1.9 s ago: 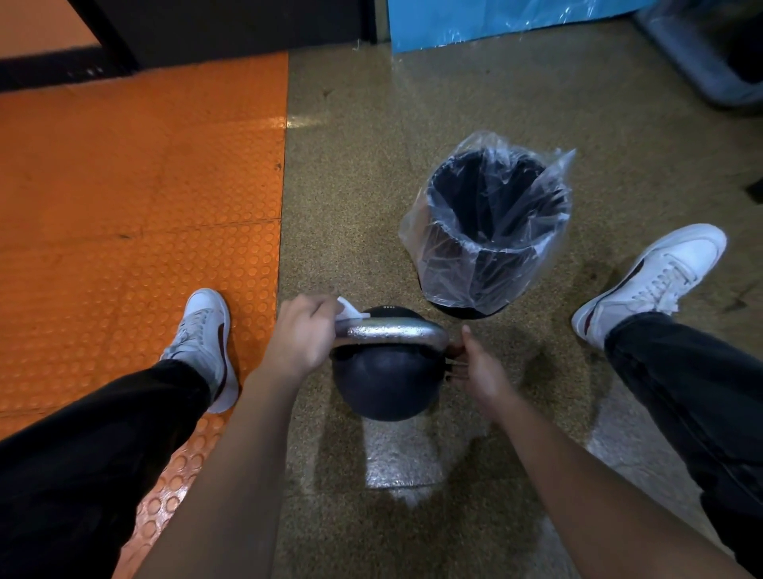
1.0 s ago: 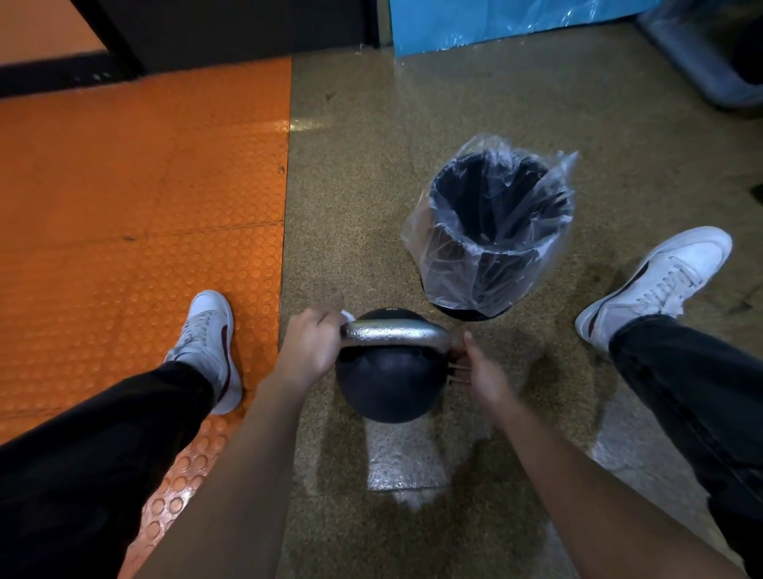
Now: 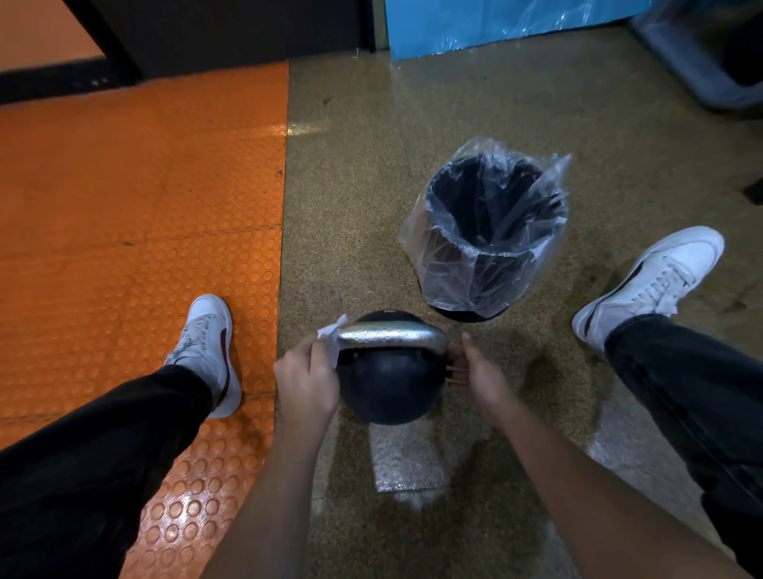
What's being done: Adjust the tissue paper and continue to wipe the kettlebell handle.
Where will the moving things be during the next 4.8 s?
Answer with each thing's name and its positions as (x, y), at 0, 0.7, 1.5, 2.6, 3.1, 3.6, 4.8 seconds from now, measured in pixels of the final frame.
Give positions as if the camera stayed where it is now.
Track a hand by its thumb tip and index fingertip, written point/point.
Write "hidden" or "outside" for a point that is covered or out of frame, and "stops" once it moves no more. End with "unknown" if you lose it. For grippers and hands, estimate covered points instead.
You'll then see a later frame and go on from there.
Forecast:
white tissue paper: (331, 334) (340, 333) (330, 344) (333, 335) (345, 327) (331, 336) (340, 329)
left hand: (321, 339)/(336, 348) (336, 350)/(340, 322) (325, 350)/(328, 324) (322, 353)/(337, 318) (332, 364)/(347, 322) (322, 366)/(327, 323) (338, 374)/(344, 325)
right hand: (463, 334)/(438, 354) (463, 338)/(440, 356) (462, 340)/(441, 356) (463, 343)/(442, 370) stops

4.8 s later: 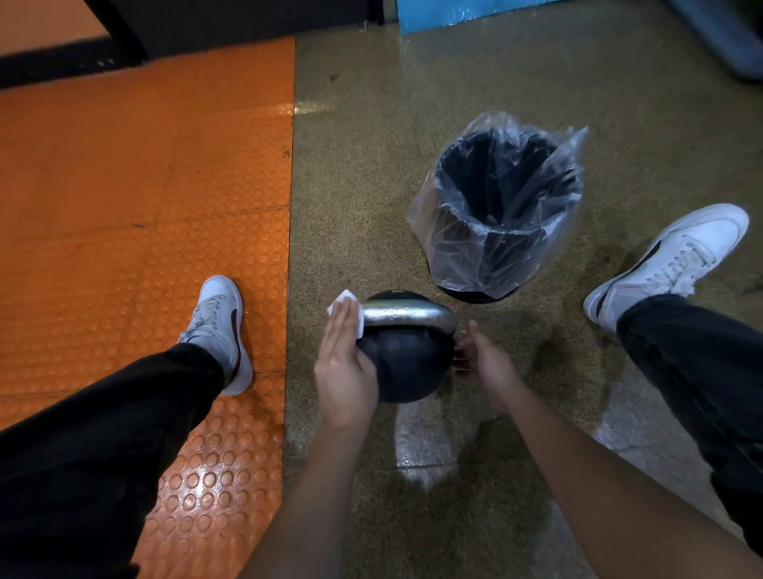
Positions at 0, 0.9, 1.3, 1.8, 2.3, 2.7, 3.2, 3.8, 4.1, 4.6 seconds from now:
white tissue paper: (348, 307) (349, 310) (356, 311) (340, 312) (347, 307) (352, 309) (352, 318) (360, 336) (361, 341) (374, 332)
left hand: (346, 352)/(352, 303) (337, 338)/(347, 298) (339, 335)/(356, 297) (342, 357)/(341, 308) (352, 360)/(342, 304) (364, 366)/(350, 307) (361, 355)/(345, 312) (349, 339)/(344, 330) (351, 343)/(349, 333) (366, 332)/(365, 326)

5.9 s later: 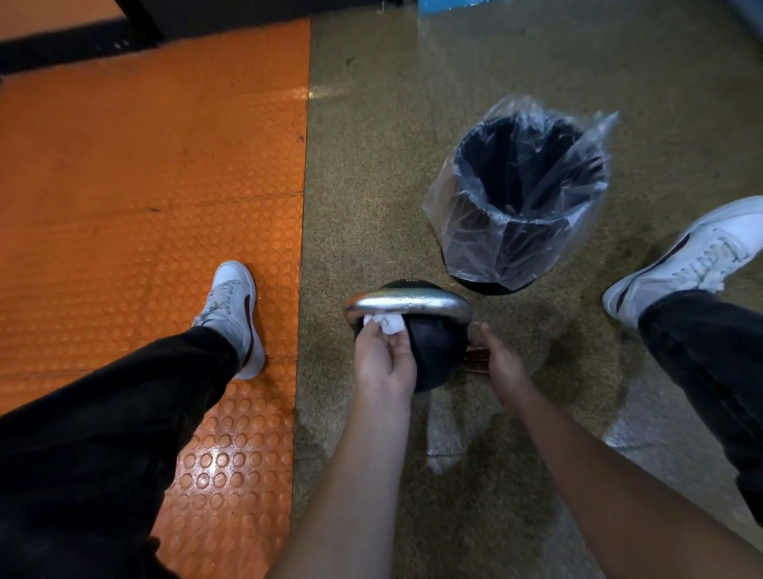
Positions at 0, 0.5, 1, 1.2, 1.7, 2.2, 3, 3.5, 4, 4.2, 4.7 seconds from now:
white tissue paper: (385, 322) (376, 325) (382, 324) (378, 324) (383, 322) (382, 331) (384, 327) (384, 328) (381, 325) (360, 293) (389, 280)
left hand: (382, 317)/(385, 302) (377, 327)/(382, 312) (381, 321)/(386, 303) (383, 324)/(384, 307) (380, 315)/(384, 298) (383, 331)/(382, 318) (378, 321)/(372, 306) (375, 318)/(377, 312) (361, 314)/(363, 312) (340, 277)/(348, 277) (380, 281)/(385, 285)

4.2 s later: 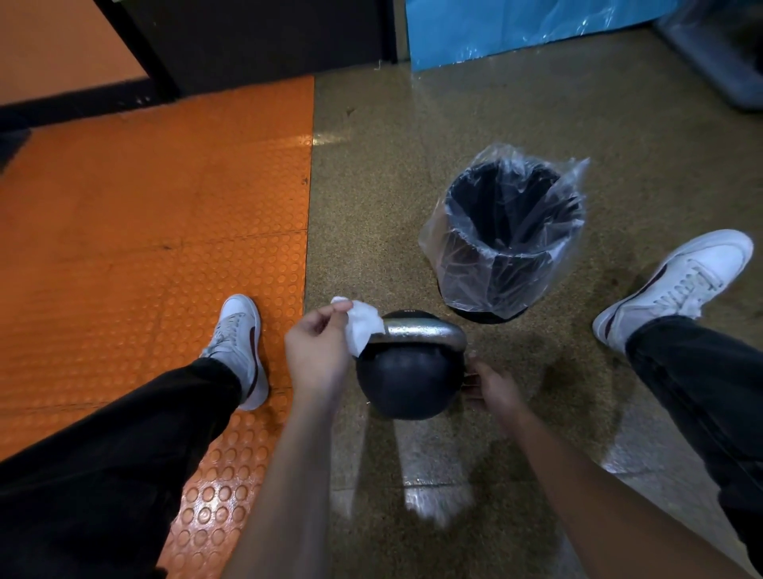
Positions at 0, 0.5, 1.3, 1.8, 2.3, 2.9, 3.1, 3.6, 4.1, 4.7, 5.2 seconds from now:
white tissue paper: (361, 324) (387, 311) (394, 313) (416, 311) (405, 310) (411, 314) (392, 310) (392, 313) (409, 317) (394, 321) (387, 327)
left hand: (343, 309)/(350, 309) (380, 312)/(384, 316) (386, 316)/(388, 324) (412, 305)/(407, 313) (400, 298)/(395, 307) (405, 306)/(403, 317) (379, 307)/(382, 319) (381, 305)/(389, 321) (403, 320)/(407, 315) (388, 337)/(394, 314) (388, 364)/(398, 330)

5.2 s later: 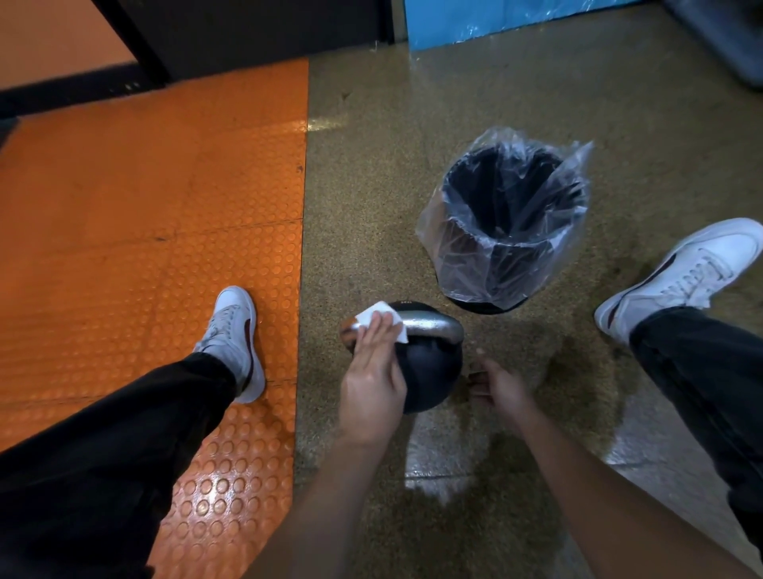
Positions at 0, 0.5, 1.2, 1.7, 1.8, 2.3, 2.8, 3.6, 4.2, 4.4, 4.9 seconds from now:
white tissue paper: (381, 320) (383, 315) (378, 314) (396, 321) (378, 322) (388, 313) (391, 317) (393, 336) (401, 337) (381, 342) (403, 340)
left hand: (382, 358)/(392, 324) (371, 340)/(376, 305) (385, 345)/(397, 317) (394, 357)/(408, 323) (376, 364)/(388, 327) (381, 333)/(387, 308) (391, 348)/(407, 321) (395, 339)/(395, 329) (401, 349)/(408, 338) (387, 349)/(394, 340) (408, 349)/(418, 340)

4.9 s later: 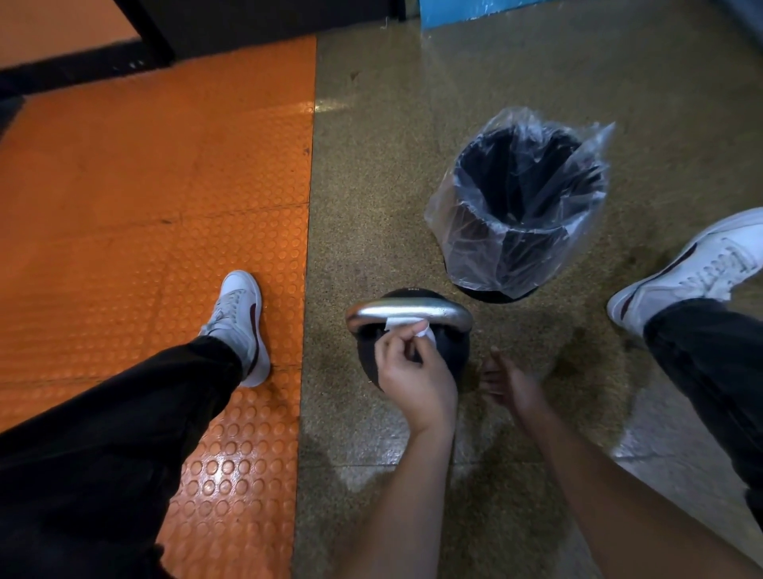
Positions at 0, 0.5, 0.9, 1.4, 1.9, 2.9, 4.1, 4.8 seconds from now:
white tissue paper: (410, 327) (392, 327) (397, 325) (415, 322) (407, 328) (403, 328) (411, 332) (417, 290)
left hand: (415, 337)/(425, 328) (401, 336)/(409, 328) (403, 335)/(411, 327) (423, 334)/(431, 327) (410, 334)/(417, 328) (403, 330)/(389, 321) (402, 332)/(404, 328) (415, 294)/(424, 288)
right hand: (490, 352)/(480, 371) (488, 353)/(479, 370) (489, 353)/(480, 371) (489, 353)/(480, 371) (489, 353)/(479, 371) (492, 352)/(481, 371) (488, 353)/(477, 369) (499, 253)/(491, 262)

